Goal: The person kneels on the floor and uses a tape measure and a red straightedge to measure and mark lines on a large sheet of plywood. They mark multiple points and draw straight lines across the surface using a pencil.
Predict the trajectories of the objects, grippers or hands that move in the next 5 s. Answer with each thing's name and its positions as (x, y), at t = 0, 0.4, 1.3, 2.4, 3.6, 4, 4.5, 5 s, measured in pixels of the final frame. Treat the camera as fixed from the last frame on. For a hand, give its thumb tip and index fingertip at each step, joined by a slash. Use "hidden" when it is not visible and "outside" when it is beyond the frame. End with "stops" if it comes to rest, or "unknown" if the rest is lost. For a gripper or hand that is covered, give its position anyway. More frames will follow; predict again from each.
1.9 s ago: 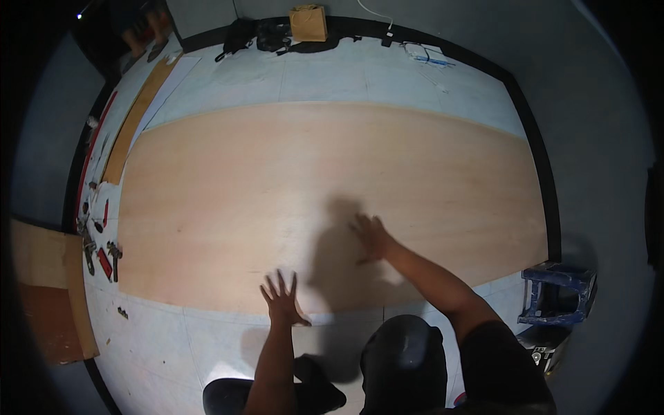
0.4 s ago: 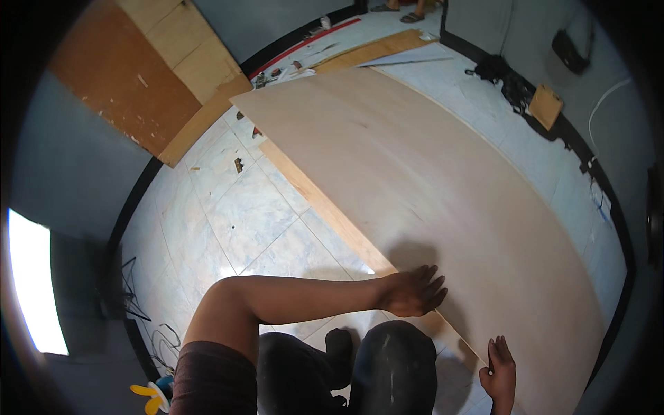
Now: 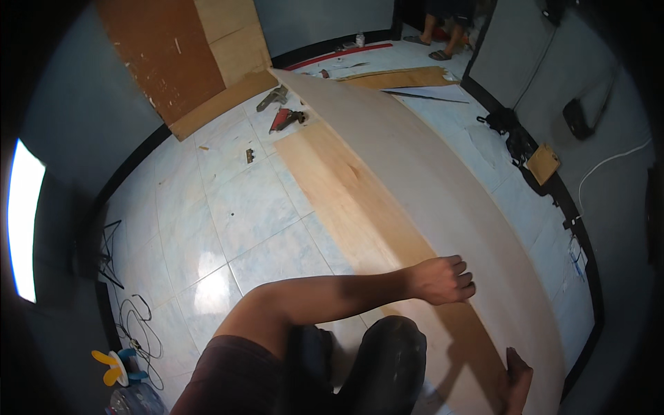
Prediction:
large light plywood sheet: (456, 202) (465, 172) (546, 260) (523, 209) (472, 197) (468, 195) (448, 200) (453, 224)
left hand: (461, 300)/(463, 284) (547, 264)/(540, 241) (575, 133)/(568, 84) (594, 188)/(584, 129) (352, 221)/(323, 230) (371, 243)/(343, 248) (362, 270)/(342, 234) (346, 274)/(330, 236)
right hand: (503, 373)/(510, 352) (573, 360)/(582, 348) (630, 256)/(641, 262) unknown

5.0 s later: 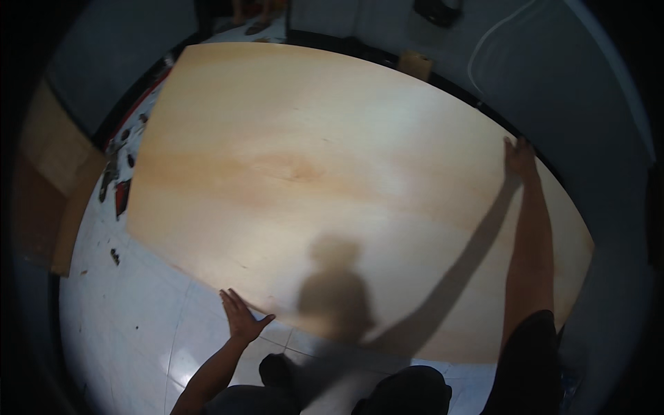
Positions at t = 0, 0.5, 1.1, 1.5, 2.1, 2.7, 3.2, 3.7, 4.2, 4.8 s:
large light plywood sheet: (353, 187) (352, 192) (334, 202) (323, 213) (299, 210) stops
tape measure: (128, 134) (128, 134) (128, 134) (128, 134) (128, 134) (128, 134) (128, 134) (128, 134) (127, 121) (217, 195)
right hand: (501, 143)/(515, 139) (500, 140)/(516, 143) (486, 146)/(505, 144) (476, 167)/(486, 161) (376, 242)/(386, 214) (321, 256)/(351, 210) (286, 220)/(306, 216) (138, 133)/(133, 117) (128, 125)/(128, 123) (206, 199)/(210, 190)

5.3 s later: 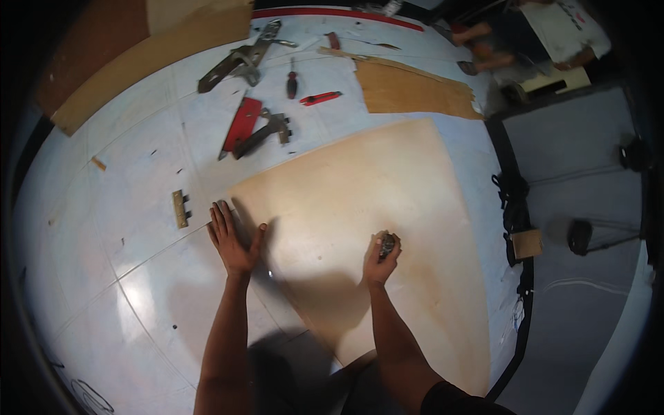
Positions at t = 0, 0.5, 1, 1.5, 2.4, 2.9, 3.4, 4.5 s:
tape measure: (387, 244) (384, 253) (372, 260) (331, 225) (269, 174) (273, 184) (253, 193) (262, 210)
left hand: (270, 227)/(233, 201) (269, 228)/(227, 200) (265, 228)/(222, 200) (265, 227)/(230, 200) (271, 224)/(243, 197) (267, 223)/(243, 197) (260, 225)/(237, 198) (252, 222)/(239, 198)
right hand: (380, 240)/(393, 235) (373, 249)/(392, 243) (362, 256)/(384, 252) (322, 228)/(336, 219) (263, 184)/(274, 167) (265, 193)/(276, 178) (241, 198)/(252, 182) (255, 220)/(265, 204)

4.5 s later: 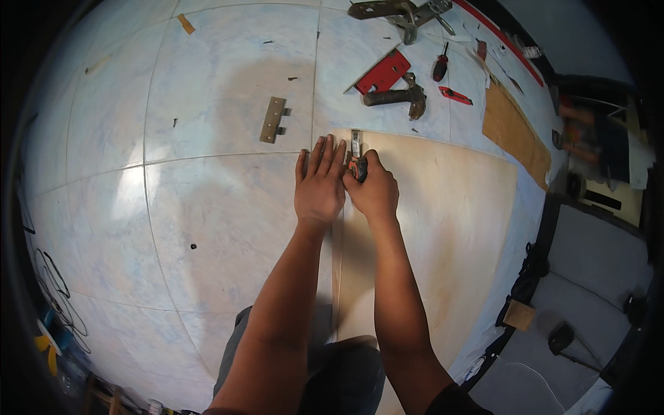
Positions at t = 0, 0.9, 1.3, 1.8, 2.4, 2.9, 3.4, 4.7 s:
tape measure: (360, 168) (345, 289) (344, 294) (346, 300) (345, 300) (334, 294) (336, 297) (343, 409)
left hand: (342, 174)/(343, 143) (351, 163)/(347, 126) (346, 158)/(352, 121) (352, 167)/(350, 117) (352, 230)/(359, 176) (359, 253)/(371, 209) (355, 252)/(373, 209) (356, 170)/(364, 133)
right hand: (348, 174)/(364, 164) (332, 288)/(349, 278) (329, 294)/(345, 285) (329, 297)/(344, 290) (332, 297)/(346, 291) (326, 293)/(341, 284) (328, 303)/(343, 295) (328, 401)/(335, 395)

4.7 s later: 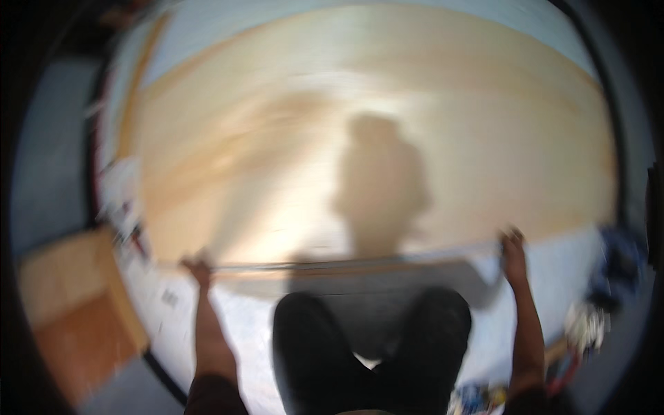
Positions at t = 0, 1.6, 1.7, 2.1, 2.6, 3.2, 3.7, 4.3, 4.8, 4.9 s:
tape measure: (509, 241) (484, 292) (484, 292) (480, 286) (563, 249) (621, 254) (617, 243) (625, 254) (618, 245) (627, 257)
left hand: (205, 242)/(190, 241) (442, 286)/(438, 256) (443, 287)/(438, 256) (443, 284)/(442, 255) (439, 286)/(431, 252) (440, 289)/(433, 254) unknown
right hand: (504, 248)/(501, 234) (479, 293)/(496, 282) (479, 293)/(496, 282) (478, 294)/(493, 280) (566, 255)/(578, 249) (610, 242)/(619, 238) stops

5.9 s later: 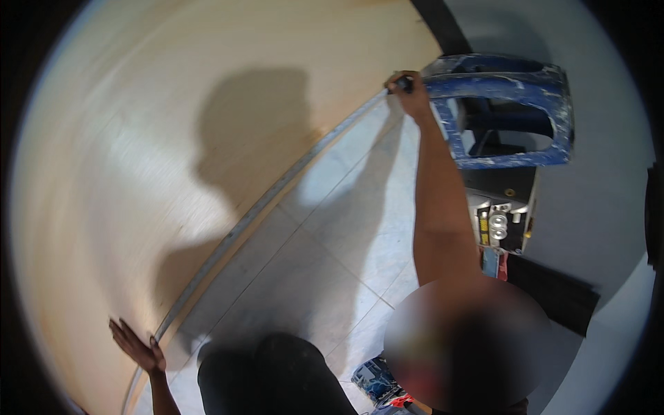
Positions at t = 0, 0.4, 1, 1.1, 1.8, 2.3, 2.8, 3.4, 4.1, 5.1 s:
tape measure: (404, 84) (413, 86) (425, 86) (414, 82) (408, 87) (407, 83) (399, 85) (393, 94) (395, 103) (398, 102)
right hand: (396, 84)/(408, 72) (399, 88)/(409, 81) (399, 88)/(409, 81) (397, 88)/(408, 81) (392, 88)/(407, 81) (390, 88)/(403, 79) (388, 90)/(401, 82) (387, 96)/(405, 83) (390, 100)/(408, 85) (388, 101)/(394, 93)

